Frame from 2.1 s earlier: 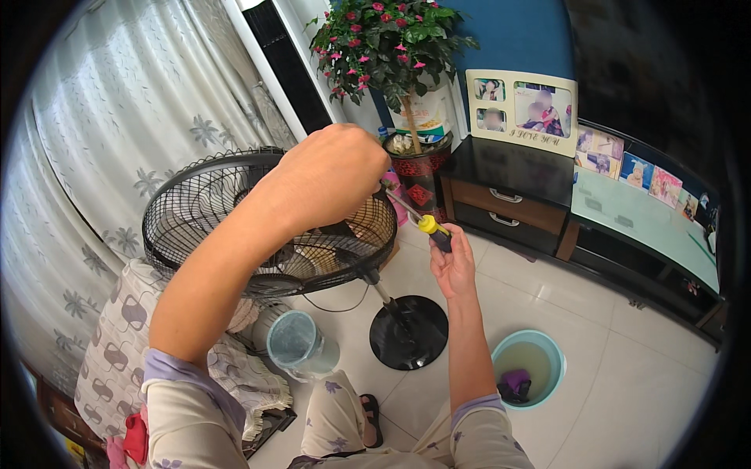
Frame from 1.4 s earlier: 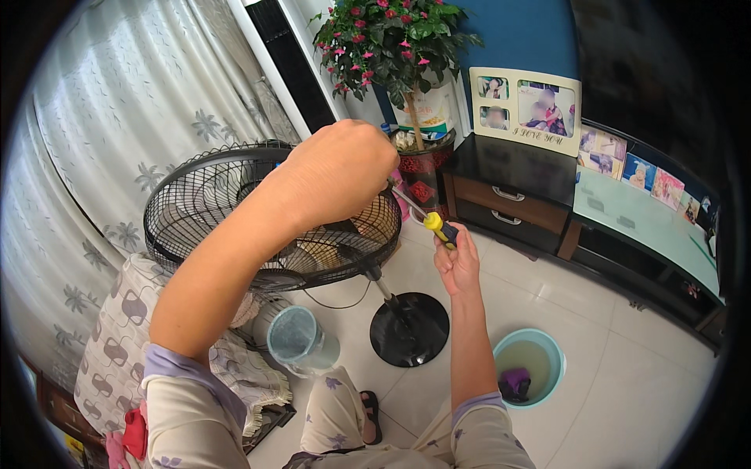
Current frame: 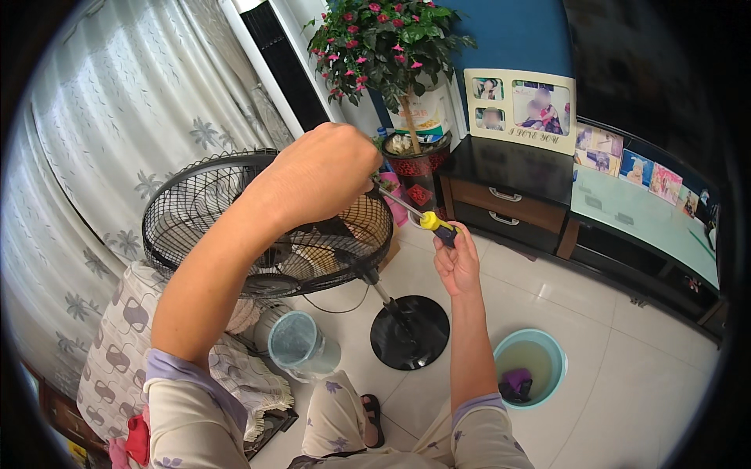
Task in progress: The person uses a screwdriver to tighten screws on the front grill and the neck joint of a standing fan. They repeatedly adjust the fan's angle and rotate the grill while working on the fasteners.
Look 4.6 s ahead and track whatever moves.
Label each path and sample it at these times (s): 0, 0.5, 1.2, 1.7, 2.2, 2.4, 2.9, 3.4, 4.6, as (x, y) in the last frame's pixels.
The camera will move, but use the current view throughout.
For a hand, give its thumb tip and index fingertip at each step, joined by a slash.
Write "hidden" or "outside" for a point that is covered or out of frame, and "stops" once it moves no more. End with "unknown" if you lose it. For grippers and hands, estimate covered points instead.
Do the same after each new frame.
black standing fan: (277, 227) (276, 228) (272, 239) (255, 240) (251, 236) (269, 230) (269, 232) (306, 220) (306, 215)
yellow and black screwdriver: (429, 220) (428, 224) (453, 256) (420, 229) (432, 247) (438, 264) (450, 265) (444, 286) (425, 300)
left hand: (359, 182)/(352, 173) (365, 174)/(357, 169) (322, 163)/(323, 150) (180, 259)/(150, 206) (180, 250)/(170, 223) (196, 264)/(202, 252) (207, 261)/(209, 254) (270, 275)/(268, 266) (289, 294)/(278, 270)
right hand: (461, 232)/(449, 224) (459, 228)/(439, 250) (483, 232)/(474, 235) (388, 248)/(405, 192) (402, 229)/(422, 188) (416, 221)/(427, 191) (439, 210)/(447, 189) (436, 238)/(442, 222) (419, 257)/(432, 236)

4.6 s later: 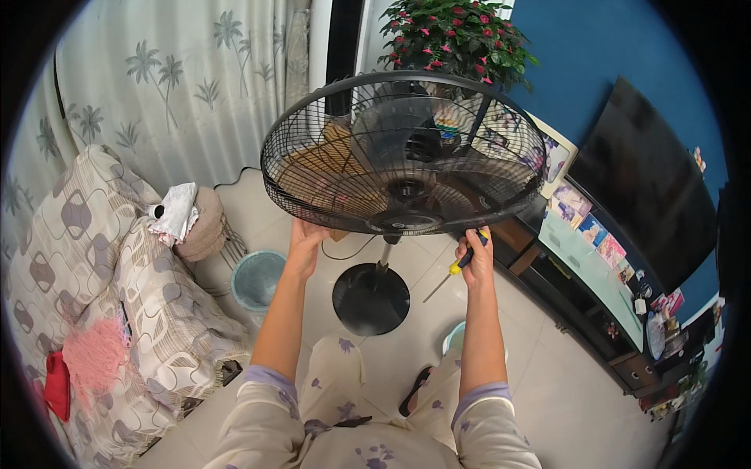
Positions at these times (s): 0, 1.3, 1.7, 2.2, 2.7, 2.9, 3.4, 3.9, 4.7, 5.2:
black standing fan: (405, 158) (404, 158) (404, 158) (404, 158) (393, 156) (381, 157) (348, 158) (311, 171) (291, 182) (317, 176)
yellow and black screwdriver: (456, 267) (271, 289) (362, 301) (329, 267) (336, 252) (331, 253) (327, 255) (270, 237) hidden hidden
left hand: (327, 229)/(311, 199) (280, 286)/(283, 282) (369, 303)/(370, 301) (354, 257)/(336, 245) (363, 240)/(329, 226) (358, 241)/(321, 227) (352, 241)/(303, 226) (285, 228)/(276, 215) (269, 222)/(272, 208) (269, 227)/(272, 222)
right hand: (467, 231)/(474, 218) (298, 317)/(294, 306) (363, 328)/(362, 319) (448, 275)/(448, 269) (491, 213)/(474, 196) (470, 205)/(458, 195) (387, 204)/(388, 191) (376, 215)/(388, 206) (428, 196)/(426, 161) (391, 92)/(381, 92)

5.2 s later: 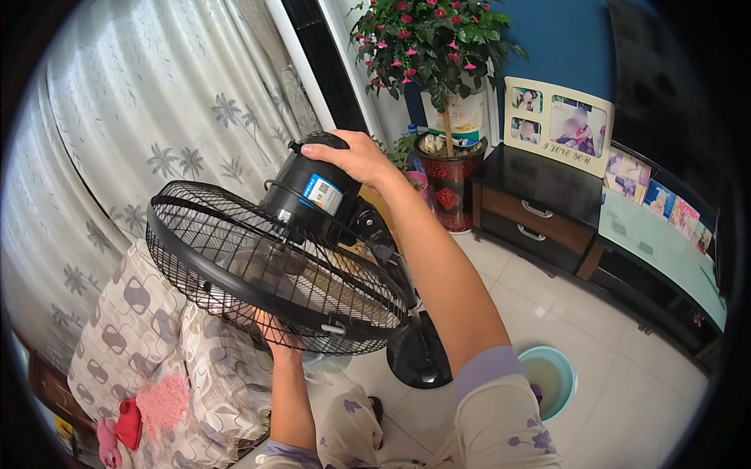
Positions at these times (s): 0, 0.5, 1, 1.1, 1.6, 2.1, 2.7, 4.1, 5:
black standing fan: (285, 252) (289, 246) (290, 233) (291, 231) (294, 222) (289, 239) (288, 254) (288, 232) (292, 226)
yellow and black screwdriver: hidden hidden (250, 287) (251, 282) (251, 272) hidden hidden (300, 286) (407, 368)
left hand: (265, 301)/(270, 296) (261, 284)/(267, 279) (257, 269)/(261, 261) (257, 267)/(261, 259) (258, 260)/(260, 250) (265, 278)/(266, 272) (261, 290)/(271, 284) (274, 256)/(285, 251) (416, 364)/(428, 369)
right hand: (310, 150)/(319, 146) (335, 147)/(337, 147) (349, 142)/(351, 143) (352, 141)/(353, 142) (361, 137)/(363, 140) (346, 143)/(355, 140) (367, 203)/(362, 209) (381, 230)/(380, 208) (441, 382)/(415, 388)

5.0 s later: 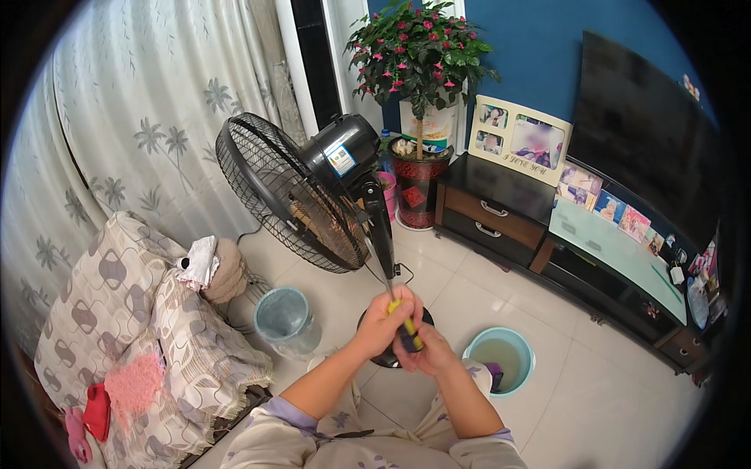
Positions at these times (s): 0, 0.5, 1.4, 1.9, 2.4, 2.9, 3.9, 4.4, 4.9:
yellow and black screwdriver: (397, 311) (404, 250) (393, 238) (406, 234) (420, 225) (418, 234) (413, 236) stops
left hand: (407, 302)/(415, 309) (389, 270)/(377, 258) (396, 249)/(382, 230) (401, 250)/(382, 229) (400, 256)/(378, 230) (294, 242)/(313, 226) (311, 231)/(332, 222) (316, 229)/(337, 219) (318, 231)/(333, 217)
right hand: (425, 324)/(401, 333) (410, 270)/(406, 263) (409, 247)/(389, 250) (415, 243)/(411, 252) (435, 248)/(438, 224) (427, 254)/(438, 250) (408, 259)/(416, 252) (418, 250)/(427, 253) (413, 253)/(420, 249)

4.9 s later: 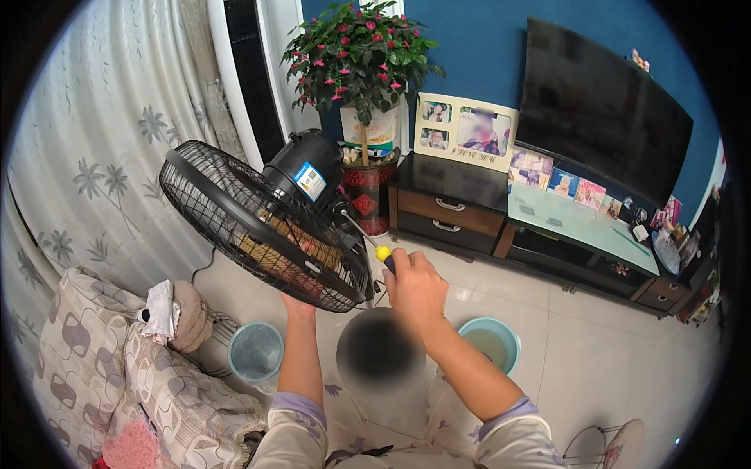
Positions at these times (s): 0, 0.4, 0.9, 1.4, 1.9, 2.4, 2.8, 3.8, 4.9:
black standing fan: (272, 219) (273, 217) (273, 212) (274, 206) (274, 203) (274, 202) (274, 202) (276, 200) (281, 202)
left hand: (281, 261)/(293, 244) (275, 257)/(293, 241) (263, 248)/(280, 235) (257, 246)/(274, 235) (256, 247)/(273, 236) (254, 245)/(273, 234) (255, 246)/(274, 235) (254, 243)/(279, 232) (264, 244)/(288, 233)
right hand: (393, 271)/(399, 266) (397, 275)/(405, 263) (398, 276)/(404, 262) (392, 286)/(399, 271) (377, 279)/(384, 271) (375, 284)/(384, 272) (387, 281)/(398, 267) (374, 272)/(375, 273) (386, 289)/(395, 272)

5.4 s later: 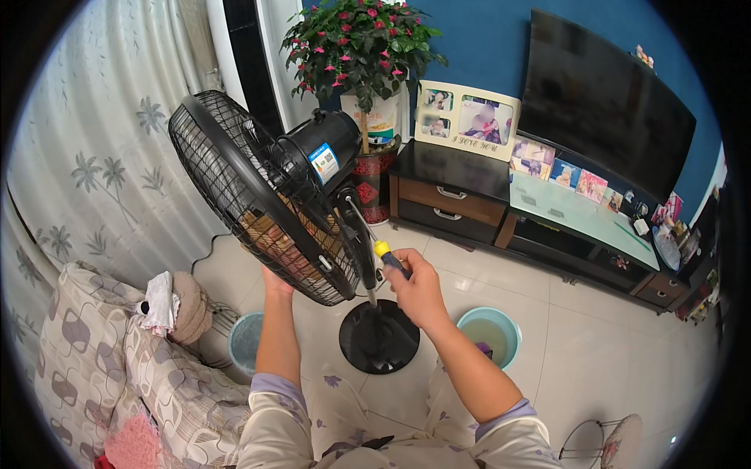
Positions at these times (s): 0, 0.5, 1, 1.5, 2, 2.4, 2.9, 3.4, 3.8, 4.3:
black standing fan: (276, 195) (275, 195) (275, 193) (272, 183) (279, 176) (271, 188) (277, 181) (284, 179) (292, 174) (281, 179)
left hand: (263, 237)/(284, 226) (263, 239)/(281, 225) (261, 238)/(279, 224) (244, 230)/(263, 219) (248, 223)/(269, 212) (248, 225)/(272, 215) (244, 222)/(271, 213) (249, 223)/(274, 213) (250, 223)/(276, 210) (243, 223)/(269, 215)
right hand: (391, 267)/(392, 259) (389, 254)/(373, 266) (391, 259)/(404, 249) (387, 265)/(403, 261) (389, 267)/(404, 257) (391, 268)/(408, 259) (388, 276)/(401, 261) (381, 270)/(390, 259) (392, 266)/(395, 250) (388, 270)/(400, 251)

